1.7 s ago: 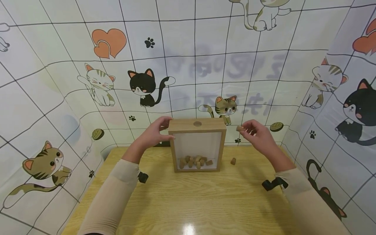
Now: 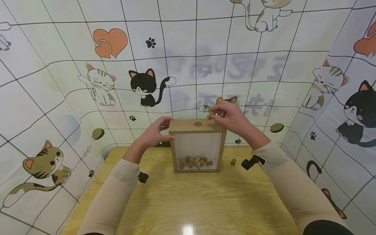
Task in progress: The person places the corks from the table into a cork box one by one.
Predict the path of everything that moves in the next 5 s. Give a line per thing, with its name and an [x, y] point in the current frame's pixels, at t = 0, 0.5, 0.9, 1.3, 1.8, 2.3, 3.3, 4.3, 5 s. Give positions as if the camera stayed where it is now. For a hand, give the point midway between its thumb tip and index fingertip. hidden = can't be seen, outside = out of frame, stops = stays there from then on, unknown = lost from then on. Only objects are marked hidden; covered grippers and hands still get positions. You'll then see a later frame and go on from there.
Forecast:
small tan cork: [210, 116] [203, 120] [198, 122] [197, 123] hidden hidden hidden hidden hidden
right hand: [213, 114] [204, 119] [201, 120] [200, 121] [206, 120] [228, 118] [238, 141] [236, 158] [235, 161]

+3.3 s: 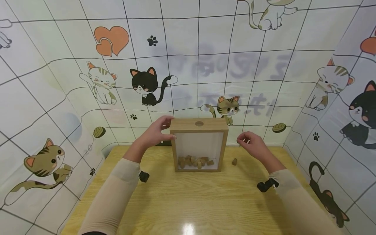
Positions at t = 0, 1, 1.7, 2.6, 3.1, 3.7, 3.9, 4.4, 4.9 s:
small tan cork: [234, 161] [234, 161] [234, 162] [237, 154] [236, 147] [237, 139] [239, 132] [237, 118] [224, 117]
right hand: [240, 141] [238, 158] [237, 161] [237, 152] [238, 148] [239, 140] [240, 133] [239, 120] [227, 117]

